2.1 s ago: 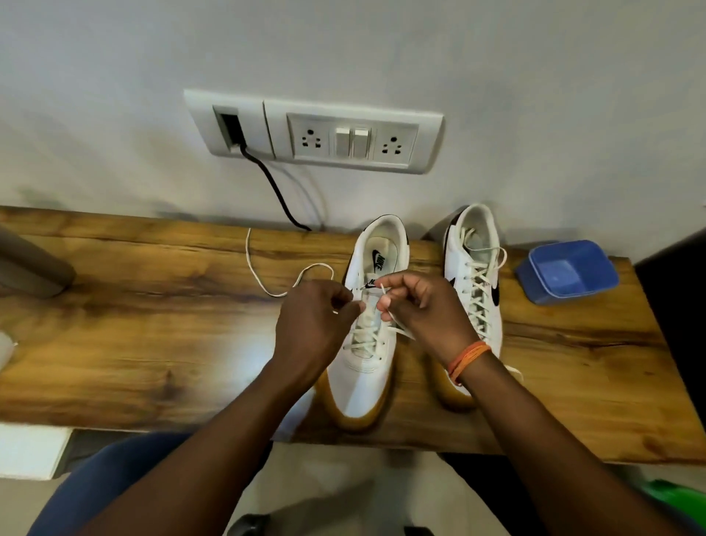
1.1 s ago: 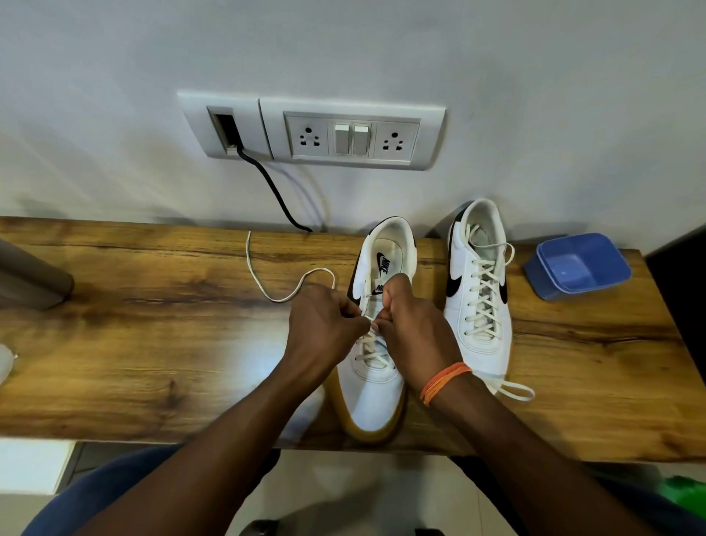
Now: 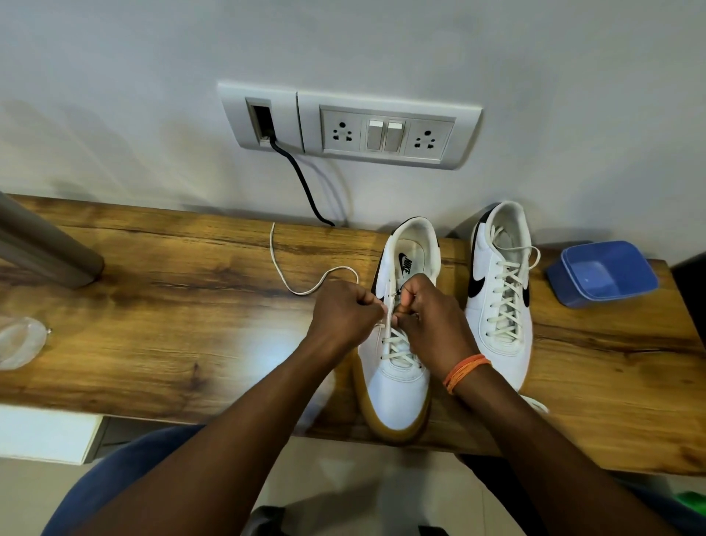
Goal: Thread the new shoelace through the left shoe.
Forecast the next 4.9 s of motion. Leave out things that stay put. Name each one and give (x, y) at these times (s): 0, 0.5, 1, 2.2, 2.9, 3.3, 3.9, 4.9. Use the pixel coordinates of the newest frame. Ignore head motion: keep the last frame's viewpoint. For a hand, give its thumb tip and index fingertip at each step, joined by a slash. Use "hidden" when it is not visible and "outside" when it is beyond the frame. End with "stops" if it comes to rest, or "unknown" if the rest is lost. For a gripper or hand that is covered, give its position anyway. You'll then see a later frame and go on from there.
white shoelace: (397, 340) (391, 321) (402, 341) (403, 328) (383, 309) (384, 309) (400, 328) (430, 294)
left hand: (378, 307)/(386, 311) (297, 224)/(306, 232) (391, 312)/(372, 323) (390, 302)/(371, 307) (320, 222)/(315, 231) (344, 254)/(333, 278) (389, 305)/(374, 311) (421, 290)/(427, 302)
right hand: (403, 311)/(404, 305) (407, 322)/(413, 312) (406, 321)/(407, 312) (438, 283)/(418, 275) (450, 294)/(420, 280) (447, 296)/(418, 283) (437, 298)/(413, 282) (528, 219)/(523, 224)

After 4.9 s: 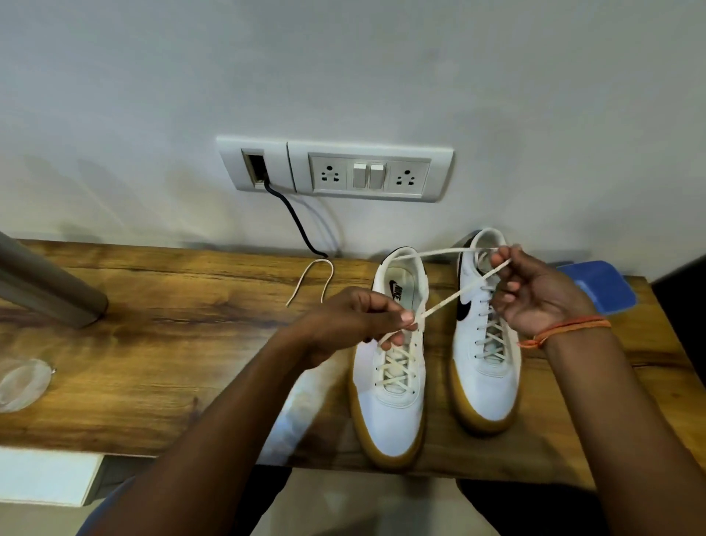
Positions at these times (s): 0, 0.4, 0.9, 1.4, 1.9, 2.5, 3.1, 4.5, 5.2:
white shoelace: (417, 320) (397, 282) (379, 316) (372, 327) (393, 353) (368, 345) (397, 365) (411, 354) (404, 367)
left hand: (407, 318)/(414, 328) (377, 262)/(379, 297) (339, 306)/(316, 342) (297, 297)/(278, 310) (401, 290)/(405, 295) (351, 257)/(353, 264) (393, 338)/(387, 342) (408, 338)/(409, 340) (405, 338)/(405, 341)
right hand: (505, 246)/(499, 252) (526, 245)/(516, 251) (529, 253)/(518, 256) (468, 258)/(457, 268) (392, 304)/(384, 312) (432, 277)/(430, 281) (421, 317)/(426, 322) (522, 322)/(531, 325) (426, 334)/(431, 349)

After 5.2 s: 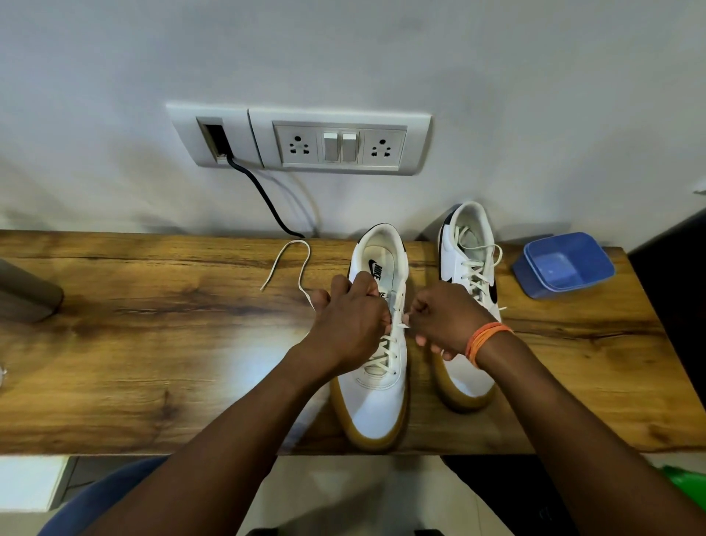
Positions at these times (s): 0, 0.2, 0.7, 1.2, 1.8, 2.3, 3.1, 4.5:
white shoelace: (384, 348) (384, 349) (390, 340) (385, 347) (383, 348) (377, 335) (374, 332) (369, 318)
left hand: (384, 318)/(384, 322) (383, 318)/(387, 320) (389, 320)/(388, 324) (388, 320)/(389, 325) (389, 319)/(389, 324) (333, 264)/(331, 276) (388, 261)/(391, 280) (289, 279)/(283, 281)
right hand: (405, 314)/(411, 329) (404, 321)/(410, 329) (436, 307)/(443, 304) (421, 315)/(420, 324) (408, 318)/(414, 324) (438, 292)/(444, 293) (391, 237)/(382, 270) (493, 210)/(483, 211)

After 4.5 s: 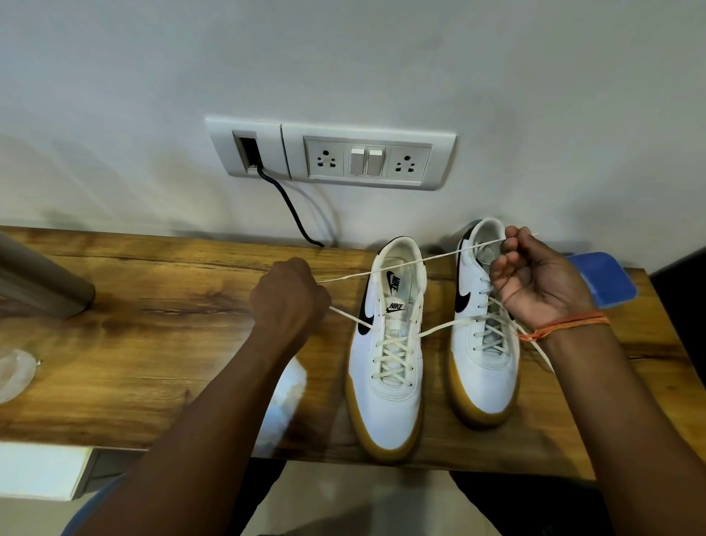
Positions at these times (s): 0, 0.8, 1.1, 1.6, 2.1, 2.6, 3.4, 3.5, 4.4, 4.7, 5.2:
white shoelace: (388, 329) (393, 347) (395, 342) (394, 344) (396, 345) (398, 349) (406, 349) (406, 349) (398, 336) stops
left hand: (310, 287)/(305, 289) (404, 313)/(405, 308) (403, 307)/(404, 305) (399, 303)/(401, 311) (392, 312)/(393, 315) (399, 310)/(401, 315) (404, 315)/(410, 315) (404, 316)/(408, 312) (392, 305)/(403, 303) (363, 282)/(385, 276) (363, 290)/(396, 282)
right hand: (515, 228)/(506, 229) (407, 312)/(422, 292) (415, 302)/(415, 299) (414, 299)/(413, 297) (432, 297)/(431, 296) (432, 314)/(429, 314) (429, 321)/(426, 321) (424, 321)/(423, 320) (449, 301)/(452, 304) (415, 323)/(425, 322) (469, 292)/(479, 302)

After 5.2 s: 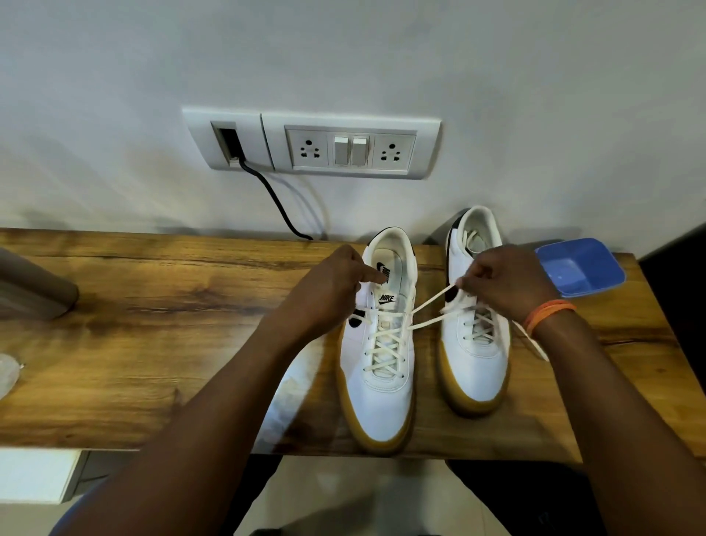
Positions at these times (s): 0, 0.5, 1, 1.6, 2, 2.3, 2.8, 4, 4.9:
white shoelace: (390, 328) (386, 330) (388, 331) (386, 329) (389, 327) (399, 324) (398, 325) (437, 346) (446, 437)
left hand: (351, 282)/(384, 273) (349, 284)/(381, 278) (354, 281)/(377, 273) (370, 304)/(358, 315) (370, 304)/(376, 301) (385, 321)/(388, 313) (375, 303)/(389, 306) (443, 329)/(410, 353) (450, 430)/(423, 458)
right hand: (458, 281)/(468, 290) (406, 312)/(415, 309) (411, 314)/(422, 314) (411, 310)/(416, 311) (424, 299)/(424, 305) (465, 261)/(463, 274) (463, 256)/(463, 268) (524, 337)/(521, 359) outside

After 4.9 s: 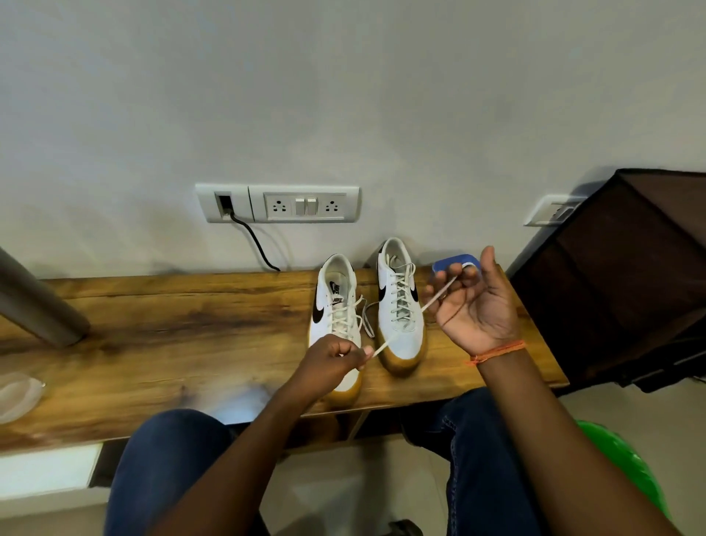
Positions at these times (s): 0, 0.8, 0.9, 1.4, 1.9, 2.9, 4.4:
white shoelace: (370, 337) (345, 316) (345, 318) (337, 324) (335, 326) (334, 329) (337, 316)
left hand: (375, 345)/(364, 370) (312, 304)/(317, 306) (313, 308)/(320, 307) (316, 308)/(322, 304) (318, 312)/(325, 305) (323, 302)/(326, 305) (293, 274)/(296, 282)
right hand: (482, 249)/(470, 273) (344, 292)/(345, 284) (342, 295)/(341, 283) (345, 301)/(344, 299) (341, 305)/(336, 304) (336, 306)/(334, 304) (357, 295)/(337, 302)

